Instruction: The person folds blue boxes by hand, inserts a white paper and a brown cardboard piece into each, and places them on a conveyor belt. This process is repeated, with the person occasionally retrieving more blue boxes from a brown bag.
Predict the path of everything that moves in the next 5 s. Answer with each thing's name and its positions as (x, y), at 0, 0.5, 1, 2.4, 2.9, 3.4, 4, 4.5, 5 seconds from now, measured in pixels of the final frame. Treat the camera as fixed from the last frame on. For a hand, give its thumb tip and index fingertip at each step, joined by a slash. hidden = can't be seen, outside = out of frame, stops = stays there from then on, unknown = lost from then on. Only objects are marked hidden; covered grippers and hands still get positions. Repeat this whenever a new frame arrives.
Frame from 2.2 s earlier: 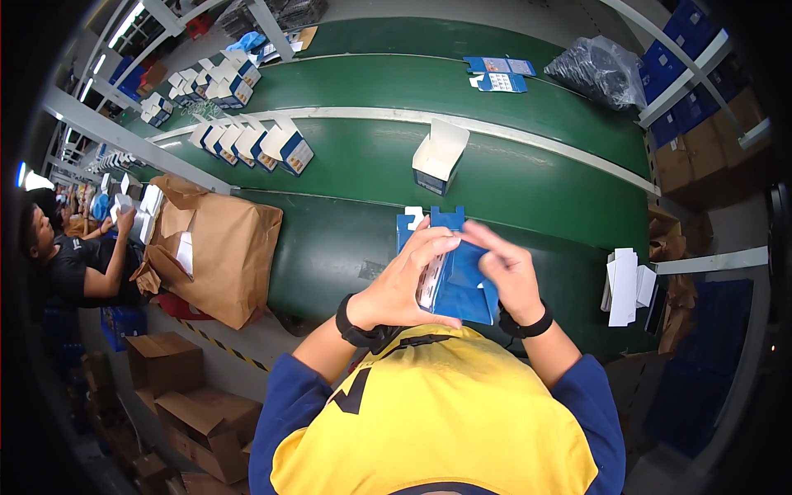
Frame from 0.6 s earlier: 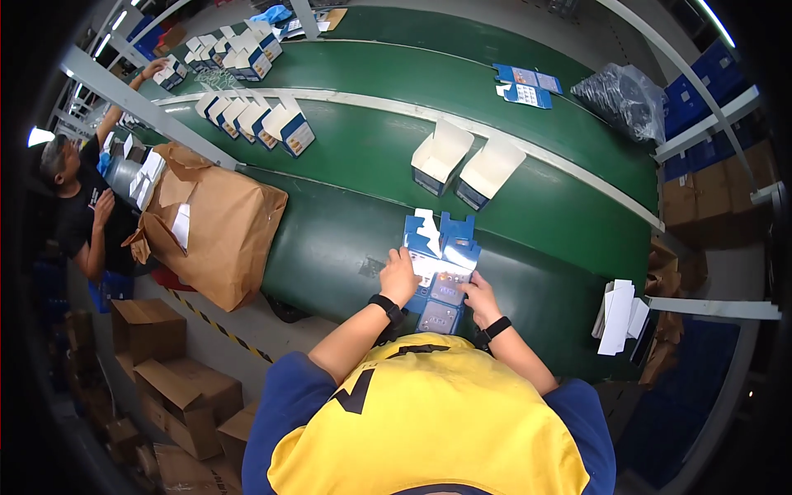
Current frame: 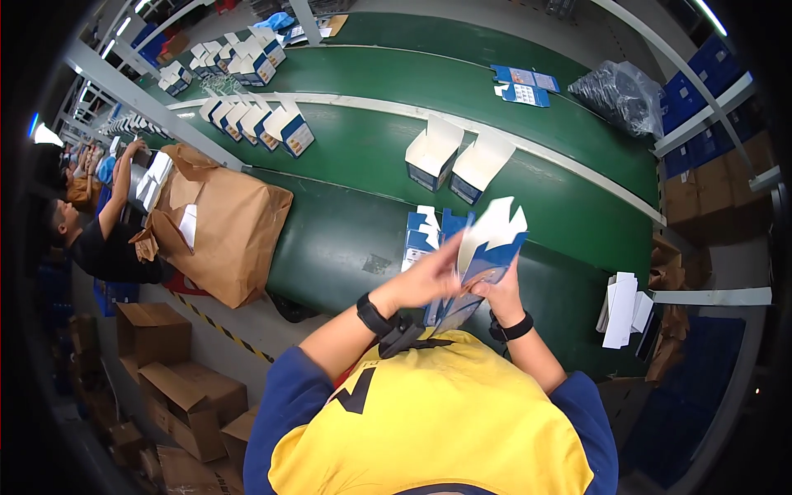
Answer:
blue box with white interior: (485, 257) (500, 269) (516, 258) (512, 286) (539, 282) (524, 238) (520, 178) stops
blue box with white interior: (423, 243) (423, 243) (423, 243) (423, 243) (423, 243) (423, 243) (477, 270) (520, 280) (602, 275)
left hand: (466, 290)/(467, 237) (472, 297)/(462, 219) (488, 308)/(466, 214) (491, 325)/(516, 261) (523, 316)/(526, 229) (479, 262)/(510, 236) (445, 277)/(431, 254) (479, 238)/(466, 232) (533, 320)/(519, 238)
right hand: (467, 288)/(494, 225) (507, 315)/(515, 218) (540, 304)/(530, 219) (497, 287)/(505, 240) (578, 284)/(546, 231) (544, 235)/(531, 217) (491, 270)/(510, 248) (497, 299)/(507, 255) (550, 307)/(571, 235)

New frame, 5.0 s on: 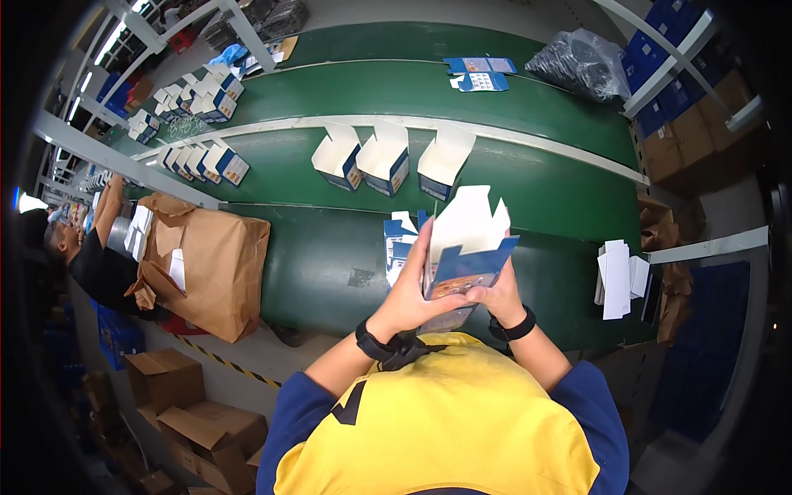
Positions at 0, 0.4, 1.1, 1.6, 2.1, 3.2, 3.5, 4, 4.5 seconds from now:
blue box with white interior: (465, 250) (481, 275) (486, 279) (473, 285) (513, 279) (522, 251) (496, 235) (512, 257) (591, 265)
brown and white cardboard insert: (615, 280) (615, 280) (615, 280) (615, 280) (615, 280) (615, 280) (610, 281) (630, 287) (568, 281)
left hand: (467, 312)/(438, 226) (461, 303)/(448, 240) (477, 322)/(464, 260) (468, 323)/(470, 256) (502, 295)/(496, 247) (490, 270)/(490, 257) (480, 259)/(478, 253) (495, 270)/(490, 267) (602, 295)/(604, 273)
right hand: (475, 295)/(503, 212) (489, 299)/(492, 211) (491, 290)/(490, 257) (470, 283)/(467, 237) (569, 247)/(516, 205) (567, 307)/(573, 294) (621, 307)/(635, 299) (639, 308)/(642, 301) (598, 306)/(618, 277)

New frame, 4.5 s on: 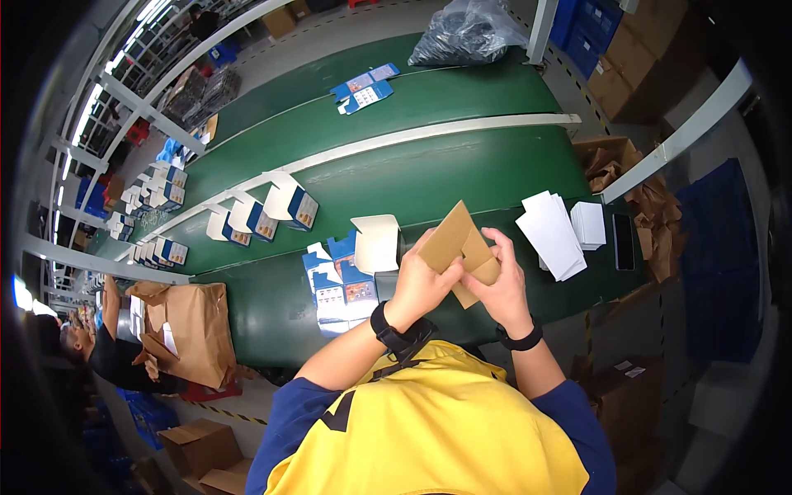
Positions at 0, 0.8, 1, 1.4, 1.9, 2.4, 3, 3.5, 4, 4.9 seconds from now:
blue box with white interior: (376, 244) (376, 244) (376, 244) (376, 244) (376, 244) (376, 244) (376, 244) (376, 244) (376, 244) (438, 237)
brown and white cardboard insert: (459, 251) (428, 260) (429, 259) (438, 277) (432, 264) (417, 269) (426, 272) (449, 309) (449, 286) (458, 232)
white paper leaflet: (589, 224) (586, 224) (592, 228) (590, 228) (568, 200) (443, 271) (440, 248) (458, 288) hidden hidden
left hand: (459, 261)/(456, 236) (434, 284)/(434, 261) (428, 264)/(426, 240) (427, 285)/(426, 255) (407, 274)/(412, 250) (409, 282)/(414, 258) (411, 282)/(417, 263) (431, 311)/(451, 308) (443, 285)/(454, 276) (449, 274)/(431, 227)
right hand: (460, 273)/(482, 234) (576, 234)/(603, 220) (594, 224)/(613, 215) (609, 227)/(611, 238) (573, 212)/(575, 197) (436, 265)/(434, 246) (444, 259)/(444, 226) (464, 294)/(431, 269) (461, 276)/(457, 261) (466, 235)/(456, 205)

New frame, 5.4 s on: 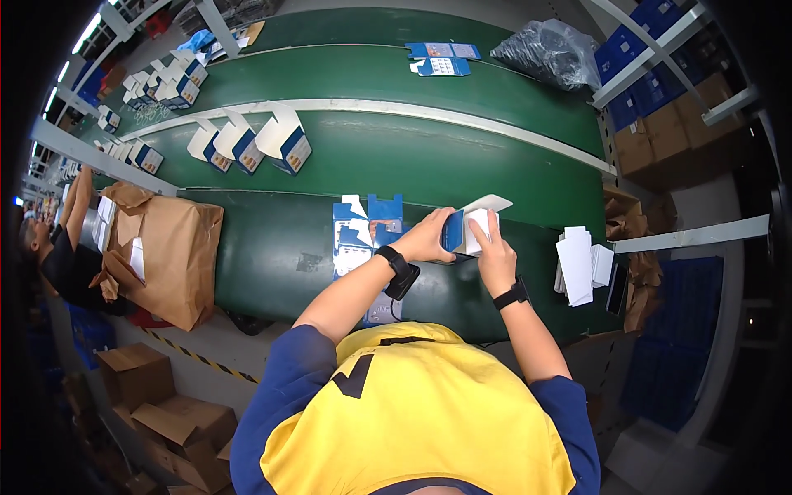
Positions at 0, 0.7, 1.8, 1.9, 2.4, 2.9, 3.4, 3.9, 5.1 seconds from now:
blue box with white interior: (468, 229) (456, 236) (463, 241) (466, 242) (473, 244) (474, 245) (476, 245) (463, 245) (408, 137)
blue box with white interior: (365, 241) (365, 241) (365, 241) (365, 241) (365, 241) (365, 241) (365, 241) (365, 241) (399, 260)
brown and white cardboard insert: (476, 230) (461, 240) (459, 246) (462, 246) (464, 245) (468, 244) (467, 247) (464, 247) (406, 145)
left hand: (454, 259)/(452, 207) (437, 268)/(438, 214) (446, 267)/(443, 220) (447, 268)/(445, 222) (453, 272)/(455, 226) unknown
right hand: (488, 247)/(475, 218) (458, 265)/(447, 242) (462, 261)/(462, 233) (460, 267)/(456, 242) (457, 273)/(459, 266) (462, 272)/(456, 259) (457, 277)/(456, 261) (446, 276)/(439, 262) (431, 267)/(430, 255)

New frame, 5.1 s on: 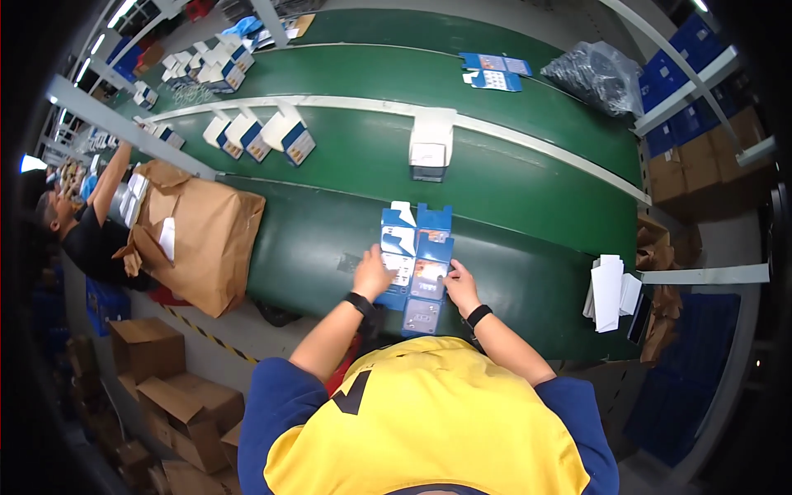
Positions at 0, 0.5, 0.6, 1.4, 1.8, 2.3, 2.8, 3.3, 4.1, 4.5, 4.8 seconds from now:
blue box with white interior: (415, 270) (424, 280) (432, 283) (505, 302) (541, 307) (527, 306) (511, 309) (555, 301) (439, 143) (427, 141) (427, 141)
blue box with white interior: hidden (415, 241) (415, 241) (415, 241) (415, 241) (415, 241) (415, 241) (415, 241) (415, 241) (425, 259) (416, 272)
left hand: (389, 263)/(374, 241) (416, 238)/(405, 230) (423, 236)/(414, 227) (465, 307)/(460, 232) (488, 315)/(498, 262) (482, 324)/(484, 263) (476, 338)/(487, 269) (505, 323)/(493, 225) (410, 272)/(394, 246) (410, 265)/(396, 244) (426, 243)/(403, 229)
right hand: (447, 279)/(448, 267) (441, 286)/(444, 268) (449, 283)/(451, 263) (498, 291)/(512, 218) (529, 261)/(526, 213) (499, 284)/(507, 252) (471, 293)/(475, 244) (569, 291)/(542, 218) (455, 186)/(489, 151) (455, 272)/(464, 257) (445, 284)/(447, 263)

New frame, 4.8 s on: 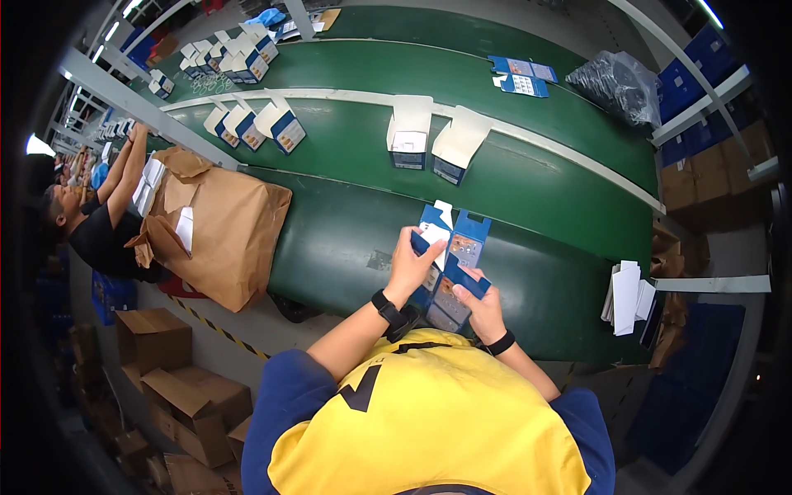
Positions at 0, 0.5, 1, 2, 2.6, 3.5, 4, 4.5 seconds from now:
blue box with white interior: (445, 272) (525, 329) (519, 316) (461, 301) (454, 290) (383, 236) (445, 142) (437, 141)
blue box with white interior: (464, 238) (464, 238) (464, 238) (464, 238) (464, 238) (464, 238) (464, 238) (439, 265)
left hand: (440, 244)/(418, 229) (478, 259)/(464, 219) (466, 273)/(464, 232) (469, 318)/(478, 268) (450, 325)/(462, 267) (447, 285)/(465, 241) (419, 251)/(402, 227) (440, 240)/(415, 228)
right hand: (458, 286)/(460, 266) (510, 276)/(501, 246) (481, 287)/(510, 226) (506, 267)/(520, 210) (459, 287)/(464, 240) (511, 221)/(491, 208) (467, 182)/(498, 150) (452, 268)/(455, 257)

